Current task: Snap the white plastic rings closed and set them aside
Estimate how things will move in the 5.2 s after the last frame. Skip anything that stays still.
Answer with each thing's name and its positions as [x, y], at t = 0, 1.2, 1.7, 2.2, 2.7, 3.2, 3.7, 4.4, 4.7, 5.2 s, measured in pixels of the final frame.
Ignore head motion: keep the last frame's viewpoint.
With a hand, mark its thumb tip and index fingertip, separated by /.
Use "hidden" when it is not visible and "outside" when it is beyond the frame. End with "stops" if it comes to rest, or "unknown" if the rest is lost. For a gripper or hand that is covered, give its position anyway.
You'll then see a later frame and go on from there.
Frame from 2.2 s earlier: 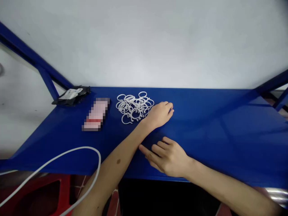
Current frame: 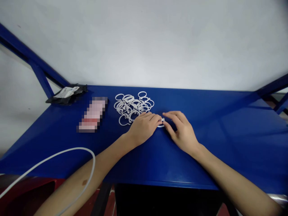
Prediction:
white plastic ring: [160, 122] [163, 123] [164, 123] [165, 123] [167, 127] [166, 129] [168, 127] [195, 113] [198, 113] [198, 113]
left hand: [162, 121]/[160, 122] [161, 120]/[161, 122] [161, 119]/[161, 121] [164, 120]/[163, 119] [164, 123]/[166, 126] [164, 127]/[164, 133] [166, 125]/[165, 126] [148, 109]/[149, 108] [163, 124]/[167, 123] [161, 119]/[163, 118]
right hand: [166, 122]/[163, 116] [131, 154]/[134, 137] [145, 141]/[145, 133] [169, 122]/[169, 122] [170, 126]/[169, 127] [170, 132]/[167, 133] [171, 129]/[167, 128] [193, 112]/[191, 106] [171, 127]/[166, 117] [171, 124]/[169, 123]

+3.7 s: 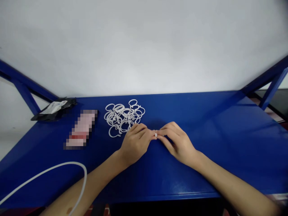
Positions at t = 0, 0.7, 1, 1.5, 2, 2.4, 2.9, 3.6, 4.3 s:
white plastic ring: [156, 136] [184, 117] stops
white plastic ring: hidden hidden [153, 128] [156, 129] [153, 134] [155, 139] [182, 114] [183, 118] [183, 118]
left hand: [154, 134]/[154, 135] [137, 118]/[139, 117] [152, 132]/[156, 131] [150, 127]/[152, 126] [154, 133]/[153, 135] [153, 135]/[152, 142] [142, 123]/[136, 122] [156, 138]/[153, 141] [153, 133]/[157, 132]
right hand: [160, 137]/[156, 136] [182, 116]/[180, 111] [160, 135]/[154, 126] [160, 132]/[158, 131] [157, 135]/[157, 138] [158, 139]/[157, 141] [178, 116]/[181, 117] [157, 141]/[153, 138] [159, 137]/[158, 140]

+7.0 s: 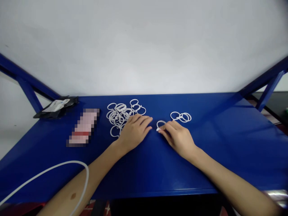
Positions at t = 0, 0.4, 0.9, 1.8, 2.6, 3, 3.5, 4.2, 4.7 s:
white plastic ring: [161, 125] [178, 119] [179, 125] stops
white plastic ring: hidden hidden [144, 117] [152, 126] [151, 129] [146, 125] [152, 131] [157, 136] [163, 128]
left hand: [151, 126]/[152, 119] [143, 122]/[144, 120] [143, 121]/[144, 122] [147, 123]/[151, 122] [147, 124]/[153, 123] [142, 117]/[147, 118] [150, 122]/[153, 125] [155, 134]/[157, 139] [156, 132]/[158, 128]
right hand: [161, 130]/[162, 131] [176, 121]/[178, 120] [162, 132]/[161, 126] [154, 140]/[156, 123] [151, 141]/[154, 128] [151, 142]/[154, 122] [158, 137]/[155, 134] [161, 137]/[158, 138] [164, 130]/[163, 130]

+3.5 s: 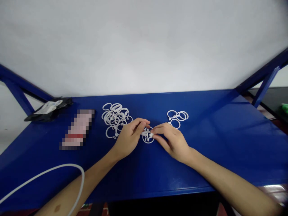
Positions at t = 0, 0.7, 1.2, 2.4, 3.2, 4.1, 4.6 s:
white plastic ring: [148, 131] [153, 135] [159, 128] [166, 117] stops
white plastic ring: [148, 135] [148, 135] [148, 135] [150, 127] [152, 131] [153, 135] [153, 130]
white plastic ring: [148, 139] [148, 139] [148, 139] [145, 127] [149, 134] [139, 128] [139, 127]
left hand: [146, 122]/[149, 124] [151, 134]/[153, 139] [152, 132]/[154, 128] [147, 130]/[147, 131] [150, 140]/[152, 127] [142, 130]/[141, 124] [148, 126]/[149, 128]
right hand: [154, 137]/[151, 134] [157, 137]/[155, 138] [160, 130]/[159, 129] [155, 136]/[151, 129] [157, 132]/[154, 131] [157, 133]/[153, 133] [158, 130]/[157, 129]

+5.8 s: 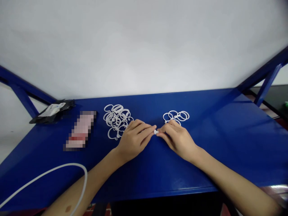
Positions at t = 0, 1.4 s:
white plastic ring: [157, 131] [172, 112]
left hand: [150, 132]/[158, 127] [152, 133]/[153, 135]

